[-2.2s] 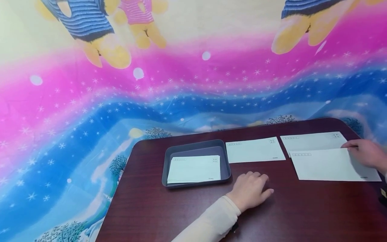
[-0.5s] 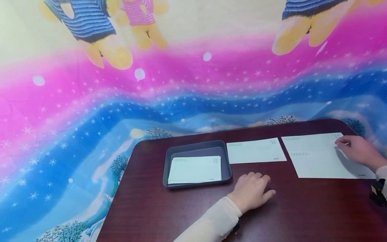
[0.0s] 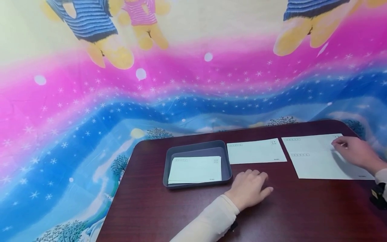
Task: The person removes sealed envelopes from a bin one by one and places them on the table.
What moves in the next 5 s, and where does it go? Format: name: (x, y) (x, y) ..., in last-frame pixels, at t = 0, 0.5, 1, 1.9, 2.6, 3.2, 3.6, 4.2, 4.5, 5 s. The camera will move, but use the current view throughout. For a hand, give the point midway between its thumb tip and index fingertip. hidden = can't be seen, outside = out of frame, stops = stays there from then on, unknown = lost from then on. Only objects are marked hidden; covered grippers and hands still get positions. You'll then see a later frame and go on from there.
left hand: (272, 184) (264, 181) (256, 178) (241, 174) (231, 176) (224, 176) (221, 177) (213, 178) (211, 178) (208, 180)
right hand: (337, 145) (328, 147) (317, 149) (301, 156) (288, 161) (279, 164) (270, 165) (258, 165) (252, 165) (243, 166)

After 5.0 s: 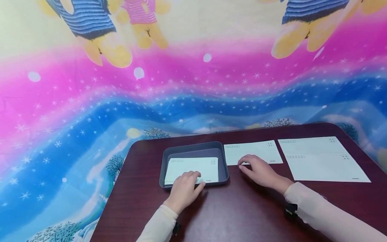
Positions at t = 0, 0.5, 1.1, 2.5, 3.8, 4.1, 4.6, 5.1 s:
left hand: (205, 180) (200, 180) (195, 179) (185, 177) (188, 175) stops
right hand: (240, 167) (230, 164) (220, 163) (206, 167) (206, 167) (205, 159) (205, 157) (206, 155)

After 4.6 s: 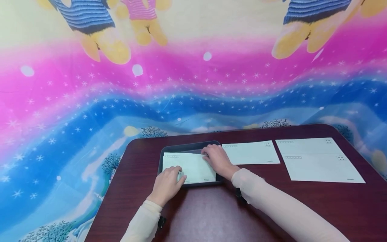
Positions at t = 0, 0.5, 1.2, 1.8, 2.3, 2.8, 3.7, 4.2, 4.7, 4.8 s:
pale green envelope: (189, 168) (190, 167) (192, 164) (199, 160) (201, 158) (206, 158) (215, 157) (217, 158) (222, 158) (223, 158)
left hand: (185, 175) (186, 174) (186, 171) (187, 171) (188, 169) (189, 168) (195, 167) (196, 168) stops
right hand: (203, 156) (204, 154) (205, 149) (212, 146) (216, 144) (220, 144) (231, 142) (234, 143) (239, 144) (240, 144)

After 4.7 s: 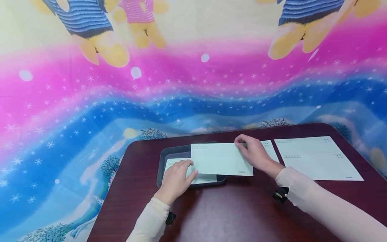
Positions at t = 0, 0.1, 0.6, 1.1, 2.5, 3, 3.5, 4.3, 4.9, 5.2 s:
pale green envelope: (221, 159) (222, 159) (228, 159) (235, 160) (255, 158) (261, 158) (261, 164) (255, 168) stops
left hand: (198, 169) (198, 169) (202, 169) (207, 170) (217, 170) (222, 172) stops
right hand: (238, 144) (239, 144) (246, 145) (253, 146) (276, 143) (280, 144) (278, 149) (268, 152) stops

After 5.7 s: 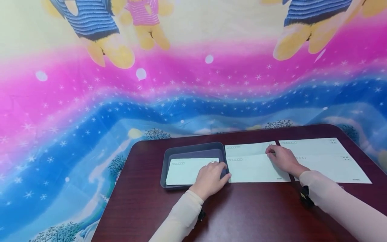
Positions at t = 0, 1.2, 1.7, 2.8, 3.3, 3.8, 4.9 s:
left hand: (230, 173) (233, 175) (233, 174) (225, 175) (220, 175) (214, 174) (202, 175)
right hand: (269, 155) (269, 155) (263, 154) (249, 161) (243, 162) (237, 164) (221, 167)

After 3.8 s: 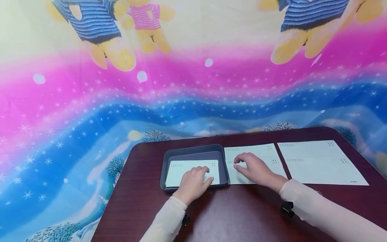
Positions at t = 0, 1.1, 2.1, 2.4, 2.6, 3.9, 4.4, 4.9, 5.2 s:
pale green envelope: (192, 173) (192, 173) (192, 173) (192, 173) (192, 173) (192, 171) (193, 167) (194, 164) (196, 162)
left hand: (213, 176) (201, 177) (194, 175) (194, 175) (194, 174) (191, 172) (191, 169) stops
right hand: (236, 166) (220, 169) (209, 172) (208, 171) (207, 171) (206, 159) (208, 154) (210, 152) (212, 150)

